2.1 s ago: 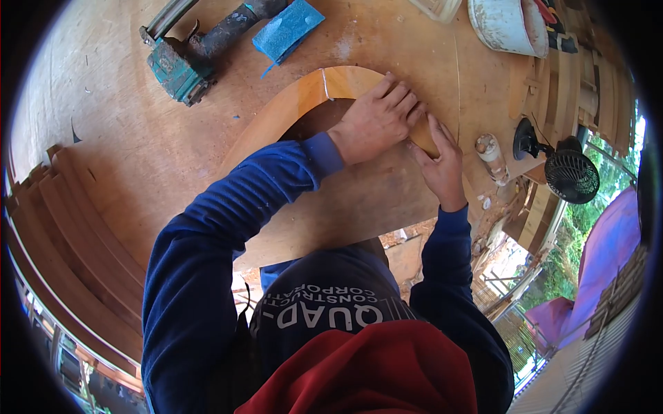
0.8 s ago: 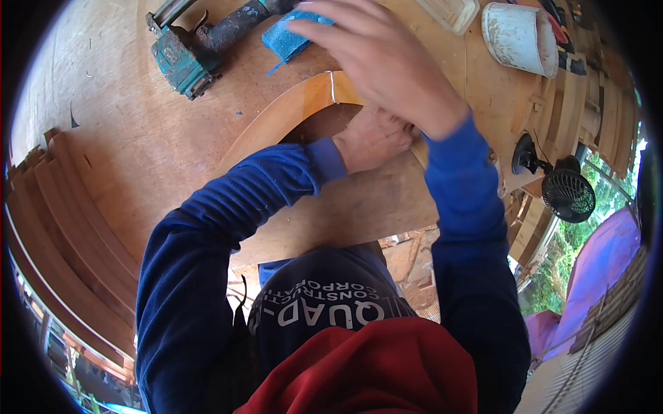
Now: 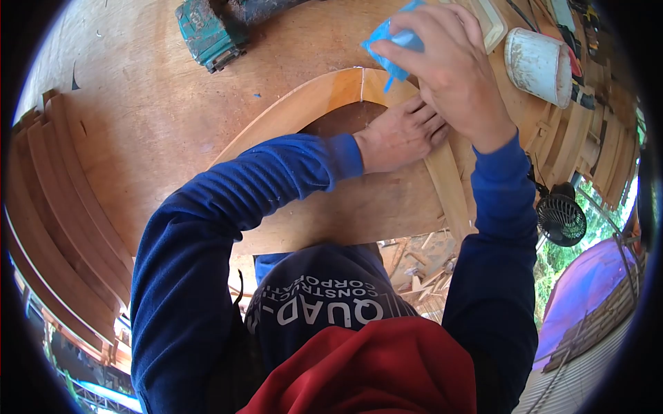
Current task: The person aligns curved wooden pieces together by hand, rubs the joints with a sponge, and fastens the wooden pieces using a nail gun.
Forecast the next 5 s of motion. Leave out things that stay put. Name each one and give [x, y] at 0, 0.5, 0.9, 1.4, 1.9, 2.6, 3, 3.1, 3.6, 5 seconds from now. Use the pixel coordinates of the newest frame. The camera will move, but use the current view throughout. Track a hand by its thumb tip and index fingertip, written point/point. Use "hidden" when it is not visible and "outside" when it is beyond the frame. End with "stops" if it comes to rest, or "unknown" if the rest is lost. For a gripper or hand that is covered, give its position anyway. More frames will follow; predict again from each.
blue sponge: [394, 43] [447, 59] stops
teal pneumatic nail gun: [223, 23] [223, 23] [220, 20] hidden [370, 82] [332, 101] [298, 131] [317, 134] [330, 128] [398, 121]
curved wooden arch: [360, 85] [362, 85] [346, 88] [370, 81] [357, 81] [354, 80] [358, 83] [359, 82] [361, 80] [365, 75]
left hand: [422, 140]/[436, 126] [425, 139]/[439, 124] [414, 149]/[425, 137] [424, 140]/[437, 127] stops
right hand: [405, 69]/[382, 58] [423, 35]/[384, 0] [259, 16]/outside outside [394, 98]/[419, 92] [367, 100]/[396, 107] [331, 121]/[378, 120] [328, 118]/[380, 121] [333, 111]/[387, 96] [388, 85]/[409, 101]

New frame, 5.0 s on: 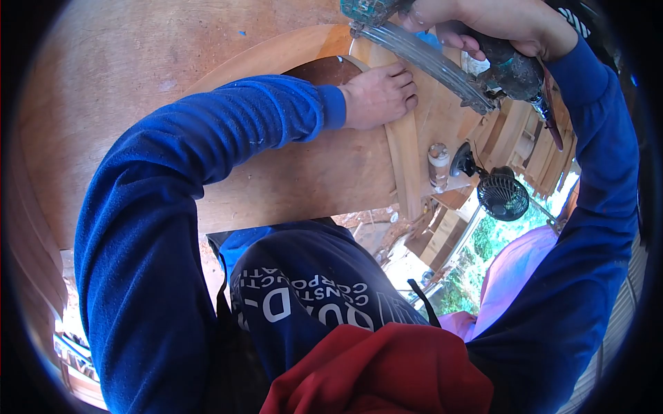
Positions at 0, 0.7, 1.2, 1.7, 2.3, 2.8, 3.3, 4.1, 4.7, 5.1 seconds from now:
teal pneumatic nail gun: [435, 50] [432, 47] [430, 46] [434, 52] [432, 50] [439, 56] [415, 47] [537, 164] [501, 95] [455, 32]
curved wooden arch: [344, 41] [343, 41] [344, 40] [345, 40] [344, 40] [343, 40] [334, 44] [330, 38] stops
left hand: [386, 106]/[405, 96] [388, 106]/[405, 96] [388, 106]/[405, 96] [388, 106]/[405, 96] [388, 106]/[405, 97] [387, 105]/[403, 97] [384, 114]/[409, 98] [513, 178]/[502, 171] [471, 112]/[467, 95] [439, 57]/[443, 55]
right hand: [418, 27]/[431, 44] [410, 25]/[428, 39] [415, 23]/[425, 37] [411, 22]/[421, 37] [408, 18]/[412, 33] [412, 20]/[427, 38] [425, 34]/[444, 54] [535, 195]/[533, 170] [490, 125]/[483, 72] [452, 66]/[425, 13]

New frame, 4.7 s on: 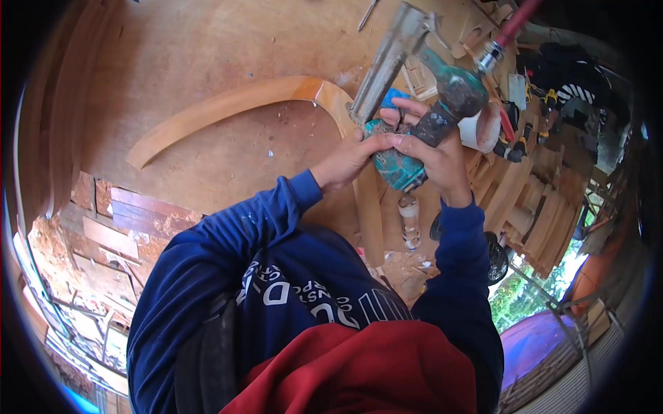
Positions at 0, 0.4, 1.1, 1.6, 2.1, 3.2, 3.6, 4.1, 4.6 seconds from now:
teal pneumatic nail gun: [420, 119] [381, 74] [357, 65] [360, 80] [385, 95] [358, 103] [373, 109] outside [244, 1]
left hand: [391, 135]/[400, 128] [367, 95]/[384, 98] [350, 95]/[374, 88] [336, 93]/[367, 82] [349, 105]/[376, 106] [329, 103]/[363, 98] [305, 180]/[333, 175] [148, 204]/[156, 160] [173, 158]/[169, 122]
right hand: [395, 138]/[395, 99] [371, 98]/[355, 63] [350, 93]/[344, 77] [344, 84]/[345, 67] [369, 108]/[357, 78] [342, 98]/[338, 82] [365, 124]/[354, 97] [284, 0]/[285, 4] [358, 86]/[363, 61]

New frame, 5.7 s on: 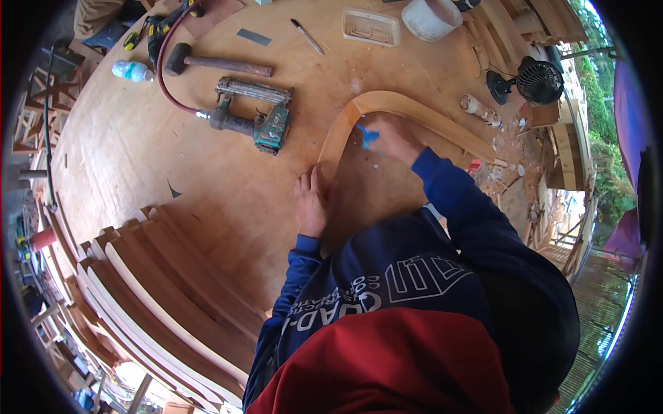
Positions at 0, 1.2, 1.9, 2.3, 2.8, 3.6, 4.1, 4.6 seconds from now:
blue sponge: [369, 137] [501, 165] [402, 128] [426, 102] [426, 102] [426, 102] [416, 91] [329, 119]
curved wooden arch: [356, 107] [465, 67] [385, 27] [274, 78] [302, 147] [309, 143] [313, 140] [322, 134]
left hand: [333, 184]/[316, 162] [445, 105]/[449, 68] unknown
right hand: [370, 145]/[368, 129] [499, 110]/[500, 98] [406, 145]/[419, 103] [420, 169]/[392, 148] [424, 171]/[421, 156] [416, 157]/[415, 133] [422, 99]/[411, 78] [337, 128]/[320, 116]

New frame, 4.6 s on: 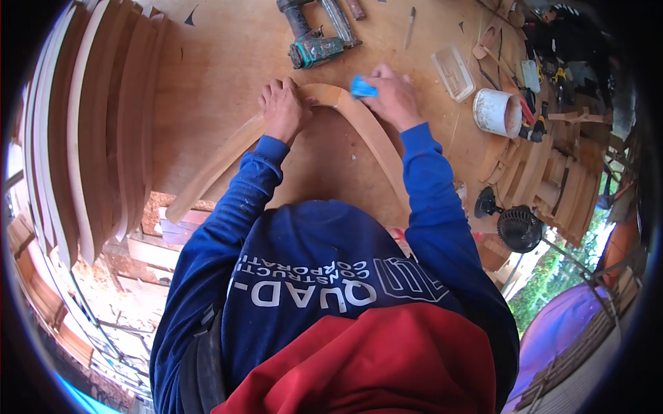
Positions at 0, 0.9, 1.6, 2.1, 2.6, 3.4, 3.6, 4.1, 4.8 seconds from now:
blue sponge: [364, 88] [329, 126] [375, 87] [408, 60] [408, 60] hidden hidden hidden hidden
teal pneumatic nail gun: [316, 36] [316, 36] [316, 36] [311, 39] [366, 42] [347, 81] [343, 81] [342, 81] [355, 77]
left hand: [310, 101]/[292, 88] [311, 100]/[296, 86] [308, 97]/[294, 87] [306, 98]/[292, 88] [305, 102]/[316, 73] [304, 104]/[321, 83] [303, 103]/[320, 84] [308, 101]/[313, 93] [307, 101]/[332, 78]
right hand: [363, 99]/[362, 78] [339, 113]/[326, 114] [387, 72]/[392, 43] [311, 30]/[296, 32] [375, 60]/[362, 38] [348, 98]/[350, 89] [346, 98]/[341, 85] [349, 97]/[343, 86] [349, 94]/[358, 91]

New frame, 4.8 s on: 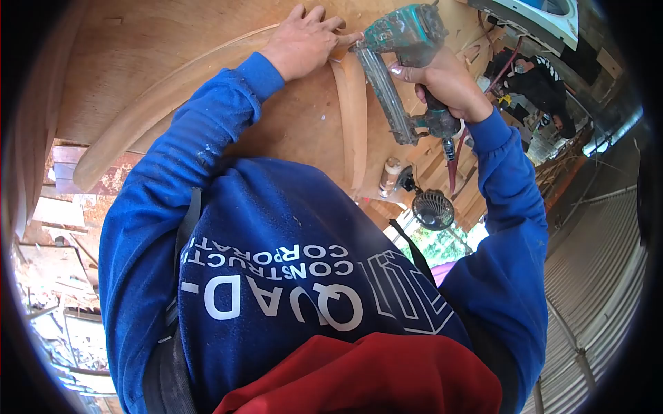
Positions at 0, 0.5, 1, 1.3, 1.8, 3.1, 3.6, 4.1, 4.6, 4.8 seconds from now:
teal pneumatic nail gun: [406, 57] [404, 57] [402, 59] [396, 60] [402, 158] [404, 51] [396, 57] [411, 70] stops
left hand: [312, 43]/[355, 32] [312, 44]/[354, 34] [311, 47]/[350, 33] [322, 44]/[357, 28] [407, 160]/[407, 144] [400, 95]/[397, 85] [390, 96]/[393, 82] [387, 101]/[391, 89] [382, 101]/[386, 94] [380, 101]/[386, 95]
right hand: [392, 71]/[398, 70] [392, 67]/[396, 65] [390, 66]/[400, 71] [397, 69]/[402, 67] [446, 175]/[469, 142] [403, 79]/[396, 47] [398, 78]/[395, 64] [402, 88]/[401, 60] [397, 88]/[397, 61] [398, 87]/[396, 62]

